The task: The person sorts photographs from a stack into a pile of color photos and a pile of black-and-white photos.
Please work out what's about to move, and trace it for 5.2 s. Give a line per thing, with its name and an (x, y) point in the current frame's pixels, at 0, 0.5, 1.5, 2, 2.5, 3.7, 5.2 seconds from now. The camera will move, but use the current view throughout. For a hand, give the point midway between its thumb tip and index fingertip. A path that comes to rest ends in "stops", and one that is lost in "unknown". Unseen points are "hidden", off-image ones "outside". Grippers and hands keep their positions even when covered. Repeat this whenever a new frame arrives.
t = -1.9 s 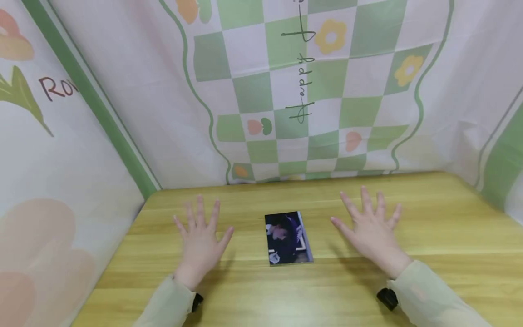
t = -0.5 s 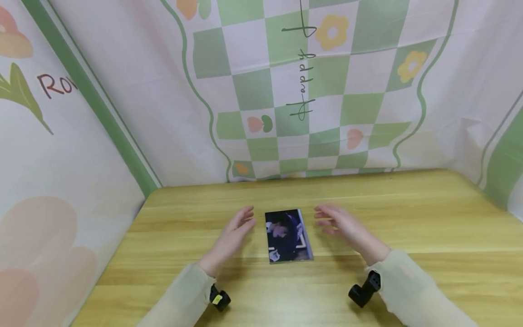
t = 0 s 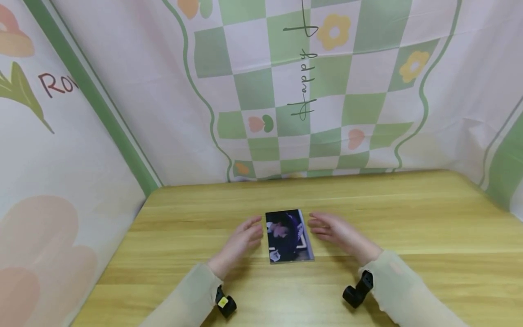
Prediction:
purple-toned portrait photo: (288, 235) (289, 235) (289, 235) (291, 230) (305, 230) (359, 237) (362, 241)
left hand: (271, 221) (274, 226) (276, 225) (279, 223) (290, 226) (342, 234) (343, 235)
right hand: (325, 216) (322, 217) (319, 215) (322, 210) (329, 218) (378, 229) (380, 233)

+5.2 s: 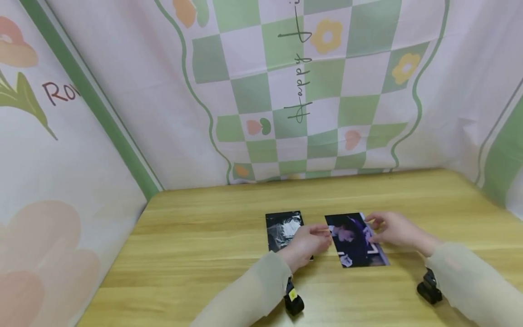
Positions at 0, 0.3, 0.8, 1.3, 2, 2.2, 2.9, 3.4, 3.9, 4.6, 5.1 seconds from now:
black-and-white photo: (287, 233) (287, 233) (287, 233) (287, 233) (287, 233) (287, 233) (287, 238) (286, 235) (281, 235) (261, 238) (238, 241)
left hand: (341, 234) (335, 231) (311, 223) (288, 224) (272, 233) (273, 235) (275, 235) (276, 234) (276, 233) (255, 236) (234, 239)
right hand: (378, 232) (374, 226) (352, 219) (331, 218) (315, 232) (314, 233) (312, 235) (313, 231) (310, 227) (289, 231) (265, 235)

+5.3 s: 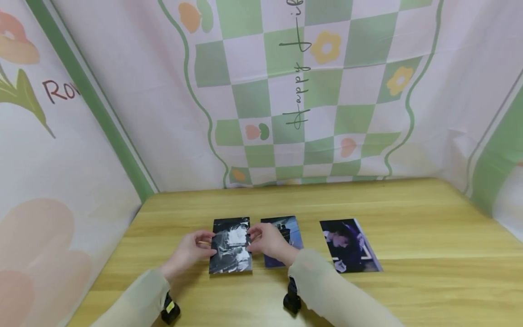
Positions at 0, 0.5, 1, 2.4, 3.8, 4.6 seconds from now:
left hand: (227, 245) (227, 251) (227, 251) (237, 238) (269, 236) (280, 238)
right hand: (257, 241) (255, 245) (254, 247) (263, 229) (304, 227) (310, 235)

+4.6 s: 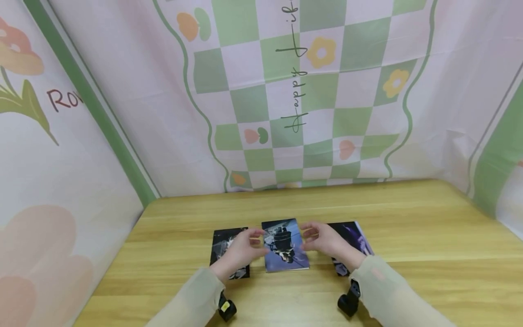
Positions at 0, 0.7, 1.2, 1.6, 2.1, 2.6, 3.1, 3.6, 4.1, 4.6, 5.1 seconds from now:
blue photo with a dark figure: (284, 244) (284, 244) (284, 243) (284, 241) (286, 233) (290, 234) (307, 233) (334, 235) (351, 241) (353, 243) (354, 244)
left hand: (280, 241) (281, 244) (282, 246) (282, 243) (280, 234) (281, 234) (298, 231) (326, 237) (341, 244) (344, 249) (343, 249)
right hand: (310, 238) (309, 240) (308, 240) (309, 239) (312, 230) (314, 228) (331, 228) (360, 232) (375, 240) (377, 243) (376, 244)

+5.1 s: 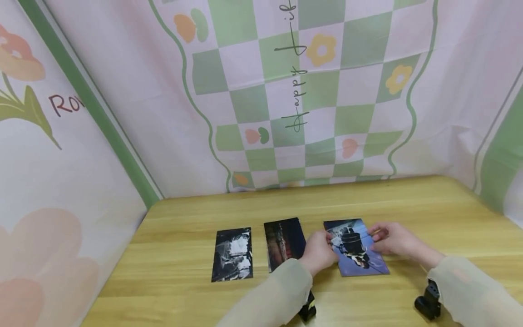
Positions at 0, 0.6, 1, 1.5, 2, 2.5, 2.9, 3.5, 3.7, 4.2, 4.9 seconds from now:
left hand: (347, 249) (347, 248) (348, 242) (323, 233) (300, 229) (284, 233) (281, 239) stops
right hand: (380, 243) (382, 240) (376, 230) (357, 224) (333, 222) (319, 229) (317, 237) (315, 243) stops

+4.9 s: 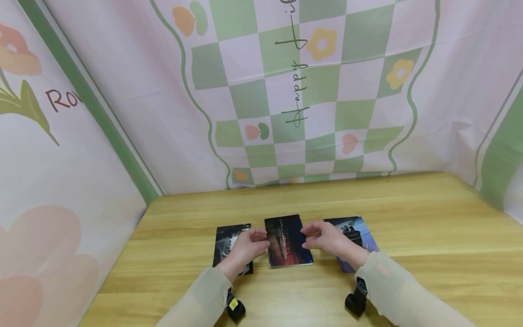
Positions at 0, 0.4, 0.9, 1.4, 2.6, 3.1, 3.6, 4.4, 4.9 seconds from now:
dark red and navy night photo: (288, 241) (287, 241) (287, 241) (289, 239) (291, 237) (288, 235) (280, 235) (314, 228) (347, 230)
left hand: (279, 237) (280, 238) (280, 237) (283, 238) (281, 236) (277, 234) (270, 236) (302, 230) (334, 231)
right hand: (313, 238) (313, 238) (314, 237) (318, 239) (319, 234) (314, 230) (307, 232) (339, 224) (371, 227)

